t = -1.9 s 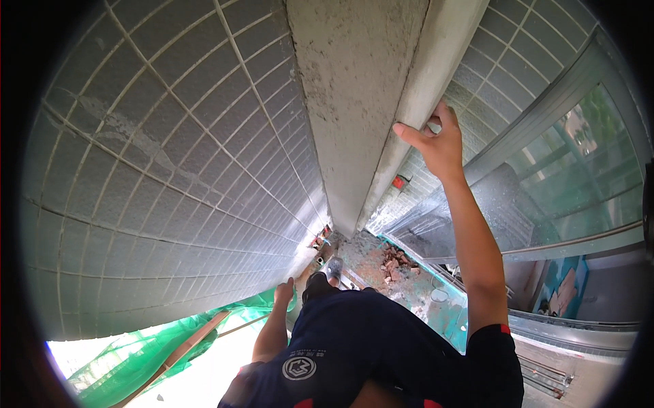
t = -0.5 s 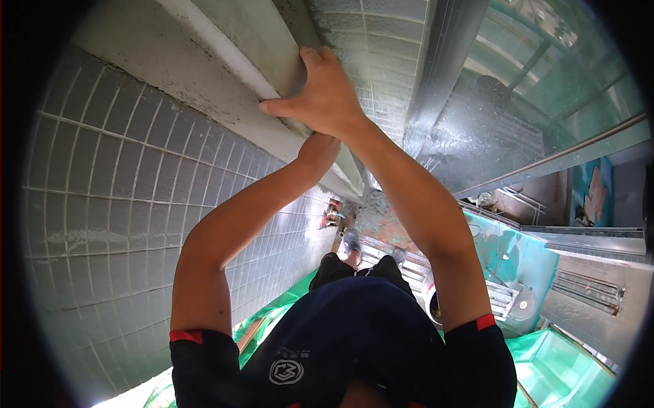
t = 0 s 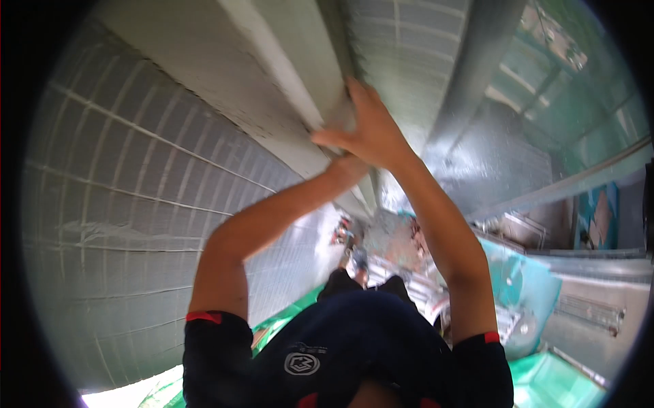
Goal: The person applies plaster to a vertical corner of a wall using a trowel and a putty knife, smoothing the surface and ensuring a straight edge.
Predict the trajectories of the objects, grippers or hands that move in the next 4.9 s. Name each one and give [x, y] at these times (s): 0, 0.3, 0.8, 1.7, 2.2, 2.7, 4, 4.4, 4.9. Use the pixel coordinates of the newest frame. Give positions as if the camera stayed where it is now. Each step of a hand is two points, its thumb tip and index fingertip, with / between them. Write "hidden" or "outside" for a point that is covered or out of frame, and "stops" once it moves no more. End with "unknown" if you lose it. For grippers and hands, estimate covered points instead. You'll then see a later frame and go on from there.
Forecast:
left hand: [363, 161]/[369, 154] [378, 160]/[379, 143] [384, 158]/[388, 148] [382, 155]/[386, 141] [387, 157]/[387, 147] [356, 163]/[354, 152] [360, 165]/[358, 150] [360, 160]/[360, 141] [385, 161]/[385, 136]
right hand: [319, 141]/[355, 81] [343, 154]/[363, 111] [332, 132]/[359, 83] [326, 118]/[351, 71] [324, 117]/[351, 67] [414, 149]/[405, 151] [426, 31]/[431, 54] outside/[390, 17] [398, 21]/[392, 42]

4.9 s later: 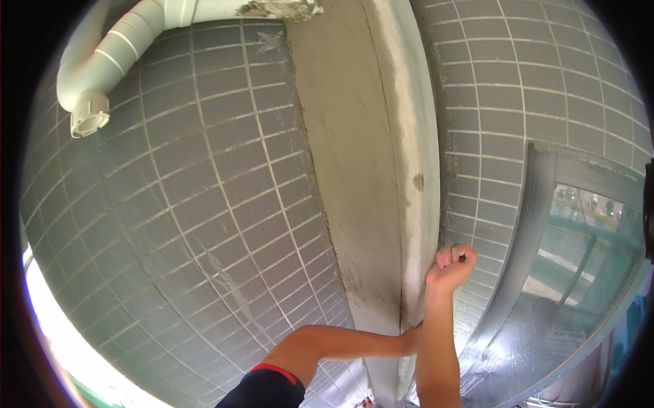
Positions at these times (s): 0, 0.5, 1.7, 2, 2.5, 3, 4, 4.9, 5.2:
rectangular plastering float with wooden handle: hidden hidden outside outside outside [487, 404] [390, 302] [392, 254] [373, 168]
left hand: [441, 341]/[445, 325] [426, 339]/[431, 329] [389, 321]/[398, 306] [386, 371]/[387, 358] outside outside [388, 311]/[377, 306] [389, 261]/[376, 261] [367, 159]/[353, 171]
right hand: [473, 248]/[467, 262] [475, 285]/[470, 300] outside outside outside outside [439, 282]/[440, 287] stops

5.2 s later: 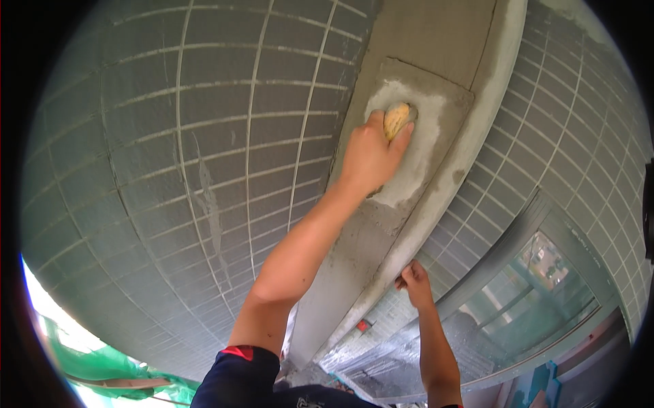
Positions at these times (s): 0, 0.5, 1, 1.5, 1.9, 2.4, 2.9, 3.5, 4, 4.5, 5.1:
rectangular plastering float with wooden handle: [404, 138] [425, 60] [373, 178] [492, 55] [496, 18] [494, 25] [449, 117] [415, 60] [397, 112] [357, 230] [408, 69]
left hand: [413, 130]/[388, 132] [439, 33]/[412, 35] [375, 163]/[358, 164] [511, 18]/[480, 17] outside outside [462, 97]/[437, 99] [417, 28]/[396, 39] [405, 86]/[388, 95] [354, 231]/[343, 225] [418, 34]/[396, 46]

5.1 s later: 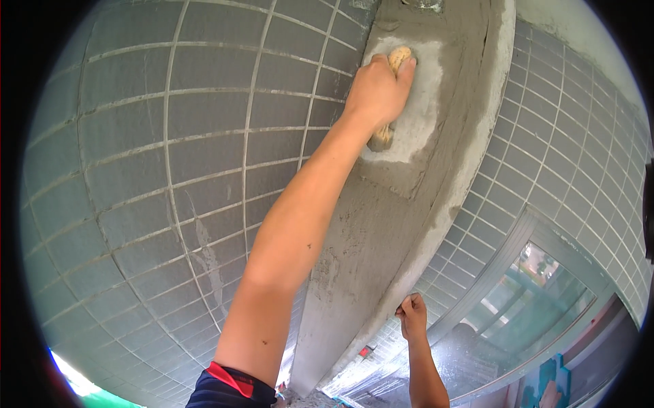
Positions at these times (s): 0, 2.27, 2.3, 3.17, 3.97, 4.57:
rectangular plastering float with wooden handle: [399, 102] [343, 289] [342, 297] outside outside outside
left hand: [411, 69]/[387, 80] [341, 296]/[330, 290] [340, 305]/[330, 299] outside outside outside
right hand: [408, 298]/[407, 303] [408, 297]/[405, 302] [410, 299]/[406, 302] outside outside outside

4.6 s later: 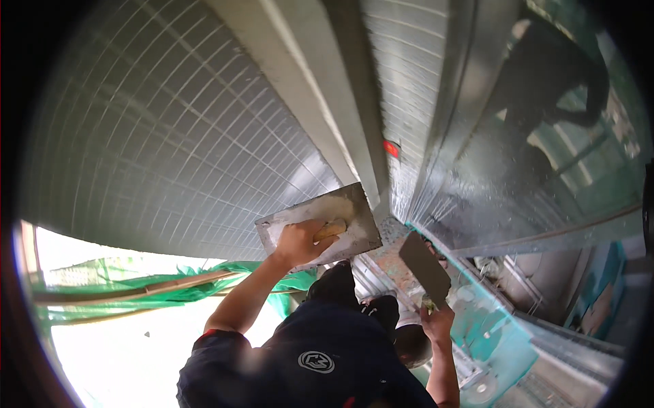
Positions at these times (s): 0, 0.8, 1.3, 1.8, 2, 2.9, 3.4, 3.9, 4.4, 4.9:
rectangular plastering float with wooden handle: [321, 227] [271, 192] [276, 183] [266, 175] [266, 114] [263, 10] [267, 7] outside hidden outside
putty knife with green handle: [426, 275] [399, 88] outside hidden hidden outside outside outside outside outside
left hand: [334, 239]/[323, 231] [286, 210]/[277, 195] [282, 197]/[275, 182] [272, 186]/[267, 176] [256, 129]/[260, 128] [259, 19]/[260, 23] [261, 17]/[263, 20] outside unknown
right hand: [423, 305]/[428, 301] [415, 110]/[422, 83] outside unknown

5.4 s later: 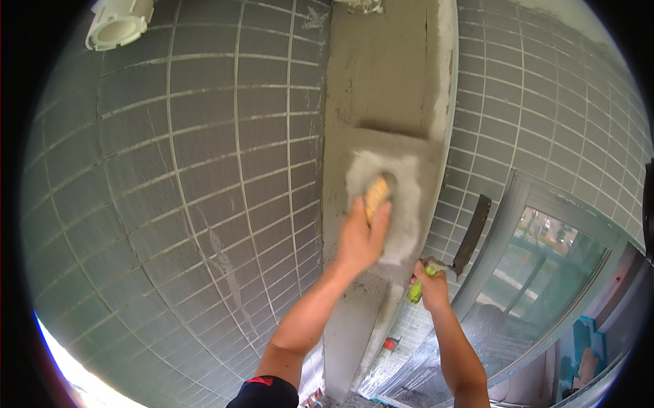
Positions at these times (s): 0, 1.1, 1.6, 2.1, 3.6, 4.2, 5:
rectangular plastering float with wooden handle: [386, 204] [378, 97] [397, 179] [361, 240] [350, 314] [366, 322] [345, 365]
putty knife with green handle: [463, 250] [466, 250] [467, 251] [468, 249] [467, 255] [467, 253] [452, 257]
left hand: [390, 203]/[378, 203] [374, 65]/[367, 86] [398, 171]/[383, 177] [359, 250]/[349, 244] [350, 322]/[347, 311] [365, 333]/[363, 324] [344, 375]/[344, 367]
right hand: [420, 264]/[422, 265] [417, 264]/[421, 267] [418, 264]/[421, 269] [419, 262]/[421, 265] [432, 261]/[430, 263] stops

